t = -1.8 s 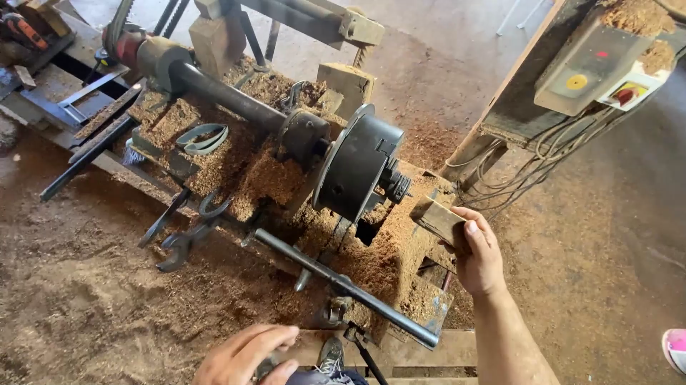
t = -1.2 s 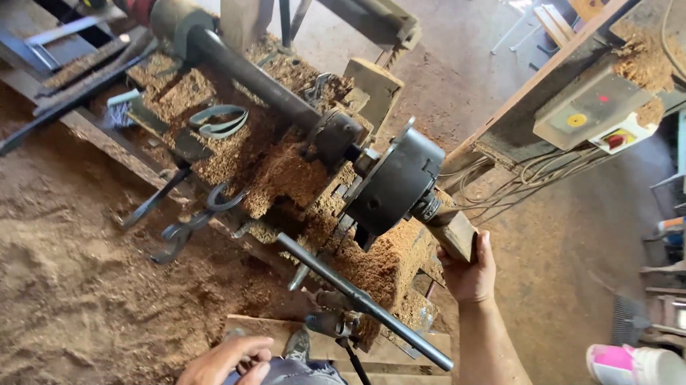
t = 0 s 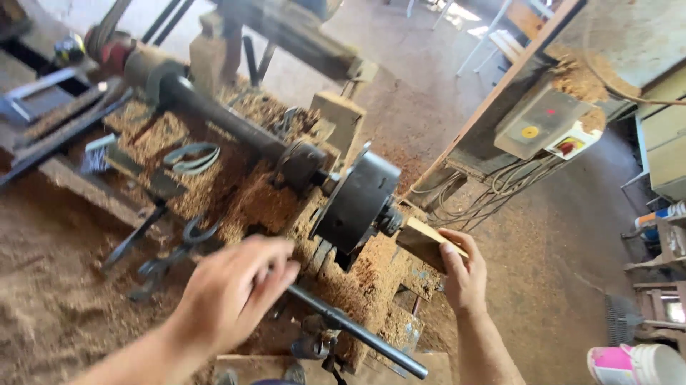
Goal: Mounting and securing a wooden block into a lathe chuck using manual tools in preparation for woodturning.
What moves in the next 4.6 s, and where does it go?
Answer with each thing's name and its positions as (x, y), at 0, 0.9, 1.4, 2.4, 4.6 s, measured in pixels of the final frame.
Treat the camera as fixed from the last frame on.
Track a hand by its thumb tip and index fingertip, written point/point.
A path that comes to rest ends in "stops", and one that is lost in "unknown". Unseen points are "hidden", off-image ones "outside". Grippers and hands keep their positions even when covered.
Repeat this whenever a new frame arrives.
left hand: (292, 275)/(294, 256) (356, 198)/(326, 190) (333, 241)/(305, 243) (363, 187)/(339, 192) (335, 213)/(321, 221)
right hand: (446, 247)/(441, 233) (455, 242)/(446, 235) (457, 242)/(442, 242) (456, 246)/(447, 238) (431, 244)/(443, 221)

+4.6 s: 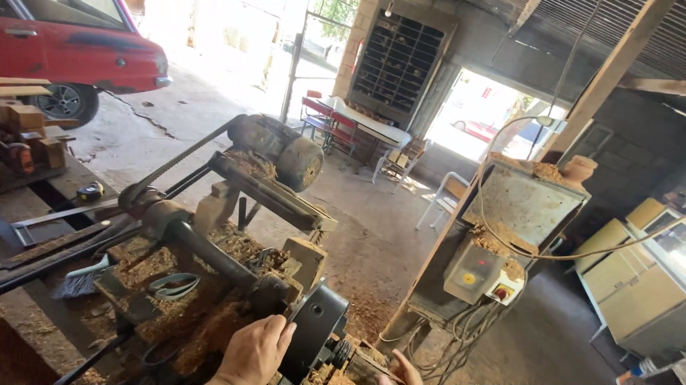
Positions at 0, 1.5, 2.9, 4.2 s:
right hand: (382, 372)/(394, 349) outside/(384, 358) outside/(382, 358) (387, 365)/(377, 370)

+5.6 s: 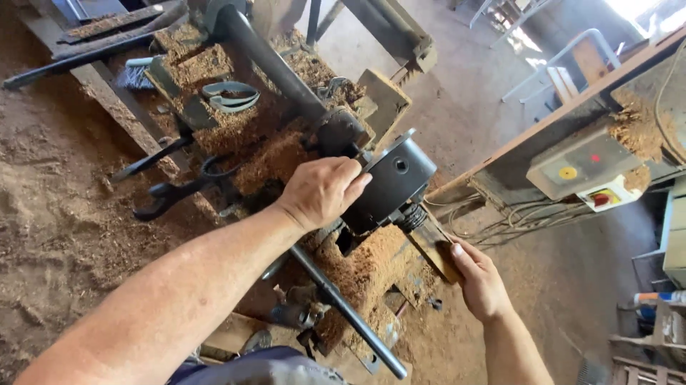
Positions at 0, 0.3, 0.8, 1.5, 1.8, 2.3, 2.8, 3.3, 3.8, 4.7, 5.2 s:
rectangular wooden block: (437, 249) (433, 247) (435, 248) (427, 234) (427, 231) (423, 237) (432, 233) (426, 237) (423, 237) (426, 238) (428, 236)
left hand: (367, 175)/(350, 184) (364, 174)/(348, 182) (365, 179)/(350, 180) (379, 176)/(358, 177) (384, 171)/(361, 172) (411, 149)/(386, 156) (372, 182)/(353, 183) (400, 164)/(374, 165) (398, 156)/(377, 159) (390, 164)/(368, 168) (381, 174)/(360, 178)
right hand: (454, 246)/(440, 236) (418, 271)/(447, 230) (445, 251)/(437, 229) (404, 253)/(431, 237) (399, 251)/(427, 226) (407, 250)/(434, 225) (416, 252)/(425, 233) (408, 253)/(439, 225) (415, 249)/(436, 226) (412, 255)/(427, 228) (408, 251)/(429, 230)

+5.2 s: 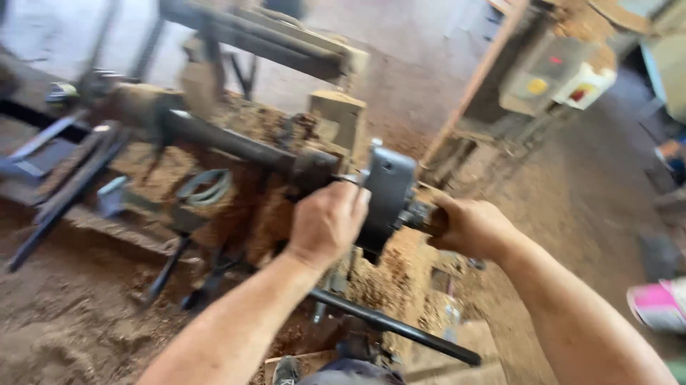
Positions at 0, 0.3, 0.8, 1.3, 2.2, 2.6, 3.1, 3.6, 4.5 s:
long metal pliers wrench: hidden hidden hidden (222, 297) (210, 220) (221, 207) (229, 204) (233, 208) (237, 207)
left hand: (368, 195)/(352, 207) (312, 240)/(300, 213) (241, 257)/(222, 232) (239, 340)/(208, 294) (205, 311)/(190, 287) (205, 304)/(191, 272) (215, 297)/(202, 263) stops
right hand: (426, 244)/(436, 214) (429, 244)/(435, 221) (423, 242)/(437, 221) (424, 237)/(432, 206) (424, 243)/(431, 230) (430, 245)/(433, 235) (430, 242)/(445, 210) (429, 244)/(444, 193) (429, 250)/(444, 203)

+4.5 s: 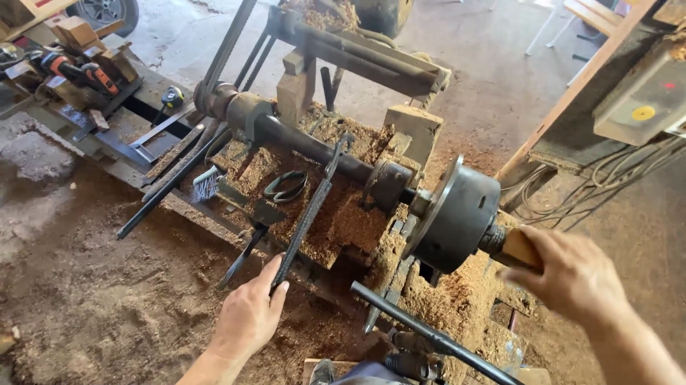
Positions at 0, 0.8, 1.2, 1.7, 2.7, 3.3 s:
rectangular wooden block: (520, 249) (518, 253) (525, 253) (511, 249) (523, 253) (542, 263)
long metal pliers wrench: (313, 209) (315, 209) (314, 216) (309, 220) (291, 185) (330, 49)
left hand: (287, 286)/(279, 256) (298, 295)/(293, 262) (287, 296)/(279, 265) (278, 303)/(269, 263) (251, 189)/(253, 172) (359, 112)/(358, 117)
right hand: (502, 278)/(523, 231) (508, 272)/(512, 234) (512, 273)/(508, 244) (503, 261)/(526, 235) (509, 278)/(524, 262) (509, 267)/(510, 263)

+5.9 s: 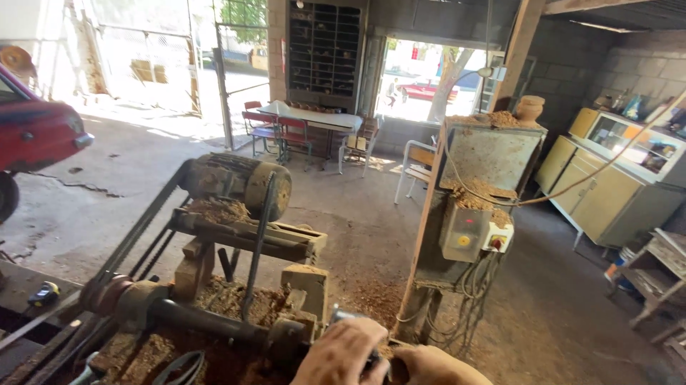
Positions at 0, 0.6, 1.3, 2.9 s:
rectangular wooden block: (394, 366) (409, 371) (426, 378) (420, 383)
round black lathe chuck: (345, 323) (338, 359) (336, 361) (333, 356)
left hand: (382, 365)/(383, 334) outside/(404, 365) (412, 382)/(413, 355) (412, 378)/(409, 377)
right hand: outside/(393, 375) outside/(401, 377) outside/(418, 378) outside/(423, 371)

